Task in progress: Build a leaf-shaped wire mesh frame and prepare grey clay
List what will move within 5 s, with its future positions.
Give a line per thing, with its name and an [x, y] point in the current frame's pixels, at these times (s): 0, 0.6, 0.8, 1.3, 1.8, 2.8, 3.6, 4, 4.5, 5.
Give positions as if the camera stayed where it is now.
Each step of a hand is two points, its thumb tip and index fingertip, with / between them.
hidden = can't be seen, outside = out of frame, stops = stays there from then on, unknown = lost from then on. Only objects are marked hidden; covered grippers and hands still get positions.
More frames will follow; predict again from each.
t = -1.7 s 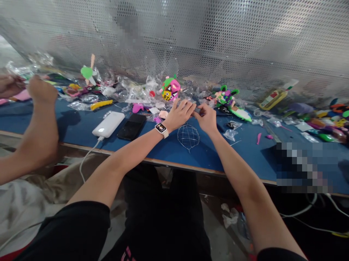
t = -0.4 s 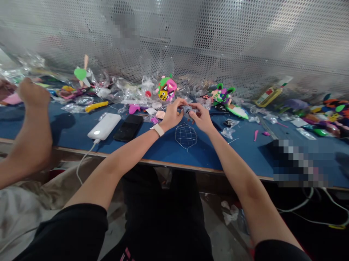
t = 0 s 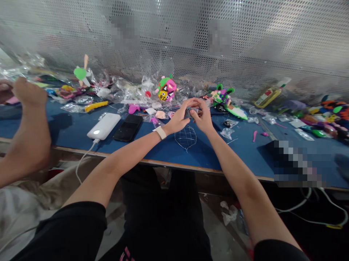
grey clay lump: [191, 111] [192, 107] [192, 107] [190, 107] [189, 107] [191, 104] [189, 108] [191, 108] [197, 101] [192, 102]
left hand: [188, 118]/[197, 99] [190, 112]/[193, 100] [189, 108]/[189, 106] [189, 108]/[185, 112] [188, 106]/[182, 113] [189, 108]/[184, 114] [186, 111]/[187, 108] [186, 112]/[185, 114] stops
right hand: [189, 110]/[191, 99] [192, 110]/[191, 107] [195, 109]/[192, 110] [191, 110]/[194, 114] [190, 109]/[193, 116] [189, 108]/[195, 115] [184, 112]/[188, 117] [185, 110]/[190, 109] [199, 100]/[201, 109] [194, 105]/[192, 109]

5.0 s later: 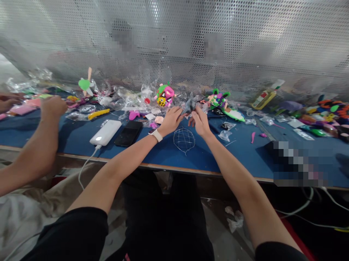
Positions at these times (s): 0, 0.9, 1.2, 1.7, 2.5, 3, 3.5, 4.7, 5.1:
grey clay lump: [189, 107] [188, 116] [190, 115] [196, 115] [188, 116] [191, 113] [191, 112] [184, 111] [187, 113]
left hand: [185, 115]/[184, 116] [192, 121]/[185, 120] [192, 121]/[188, 122] [193, 122]/[192, 124] [188, 120]/[184, 121] [191, 117]/[186, 120] [190, 118]/[185, 118] [184, 116]/[183, 114] [187, 116]/[185, 113]
right hand: [191, 110]/[189, 114] [190, 112]/[192, 122] [191, 110]/[195, 122] [201, 105]/[200, 118] [184, 115]/[188, 120] [192, 106]/[191, 111] [197, 107]/[184, 105] [187, 115]/[184, 110] [189, 111]/[186, 110]

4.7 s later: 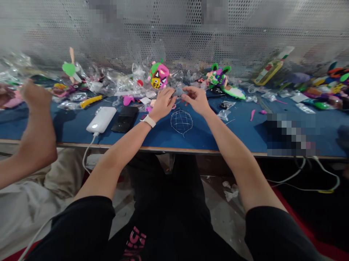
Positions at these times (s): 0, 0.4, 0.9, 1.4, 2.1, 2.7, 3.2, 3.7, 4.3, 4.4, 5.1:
grey clay lump: [179, 91] [182, 94] [180, 96] [182, 93] [187, 89] [176, 98] [177, 99] [177, 96] [169, 96] [173, 98] [180, 90]
left hand: [178, 97]/[177, 96] [182, 97]/[180, 94] [179, 98]/[177, 95] [177, 93]/[175, 98] [174, 95]/[176, 92] [175, 97]/[176, 99] [172, 100]/[179, 94] [177, 96]/[172, 100] [167, 89]/[167, 96] [177, 100]/[175, 93] [175, 93]/[179, 93]
right hand: [181, 95]/[179, 91] [184, 92]/[181, 91] [175, 98]/[175, 91] [184, 88]/[183, 90] [198, 83]/[193, 84] [178, 101]/[175, 91] [179, 101]/[176, 94] [177, 98]/[177, 97] [172, 101]/[171, 90] [172, 105]/[173, 87] [182, 93]/[183, 89]

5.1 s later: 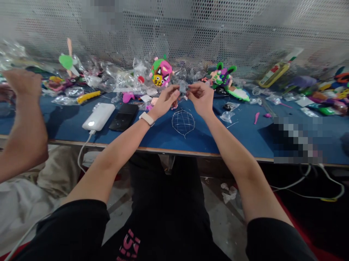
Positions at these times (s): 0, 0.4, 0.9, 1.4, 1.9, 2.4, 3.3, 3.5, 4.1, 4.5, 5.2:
grey clay lump: [183, 88] [181, 93] [190, 89] [189, 85] [184, 94] [194, 93] [182, 99] [186, 100] [185, 97] [185, 92] [180, 94]
left hand: [179, 91]/[183, 91] [182, 98]/[177, 101] [187, 91]/[182, 102] [183, 92]/[186, 82] [185, 99]/[180, 100] [188, 101]/[187, 102] [183, 101]/[177, 102] [184, 105]/[180, 104] [184, 106]/[190, 90] [182, 99]/[186, 82] [179, 100]/[177, 95]
right hand: [186, 91]/[186, 87] [179, 95]/[179, 88] [190, 85]/[188, 85] [195, 84]/[192, 78] [183, 89]/[180, 90] [196, 82]/[194, 91] [179, 93]/[182, 103] [177, 92]/[188, 106] [178, 91]/[189, 103] [180, 98]/[186, 79] [179, 100]/[180, 92]

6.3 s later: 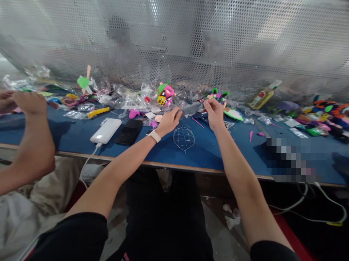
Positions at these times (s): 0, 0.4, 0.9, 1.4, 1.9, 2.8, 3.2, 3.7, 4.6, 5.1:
grey clay lump: [192, 109] [185, 110] [190, 111] [183, 112] [190, 109] [186, 113] [187, 111] [185, 114] [190, 107] [187, 111]
left hand: [181, 111]/[181, 113] [181, 112]/[181, 114] [186, 118]/[185, 117] [184, 114]/[182, 108] [186, 114]/[184, 114] [181, 115]/[180, 114] [186, 114]/[182, 109] [185, 115]/[180, 118] [182, 111]/[181, 111] [182, 108]/[178, 114]
right hand: [204, 101]/[202, 105] [186, 117]/[193, 114] [190, 113]/[197, 108] [183, 119]/[181, 106] [192, 109]/[191, 106] [182, 117]/[187, 110] [188, 112]/[185, 110] [183, 113]/[183, 113] [193, 105]/[193, 108] [192, 108]/[191, 110]

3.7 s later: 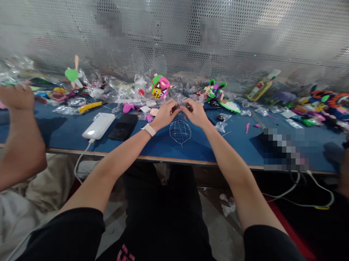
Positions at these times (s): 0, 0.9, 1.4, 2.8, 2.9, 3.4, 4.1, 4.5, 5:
grey clay lump: [181, 107] [185, 100] [183, 103] [181, 102] stops
left hand: [180, 108]/[176, 112] [178, 104]/[176, 104] [177, 101]/[173, 107] [180, 105]/[173, 105] [180, 104]/[173, 105] [179, 102]/[173, 103] [179, 103]/[172, 104] [179, 103]/[172, 104] [177, 101]/[172, 101]
right hand: [178, 106]/[179, 106] [188, 97]/[189, 100] [188, 100]/[187, 103] [187, 105]/[189, 106] [187, 105]/[189, 106] [184, 104]/[187, 106] [185, 104]/[186, 104] stops

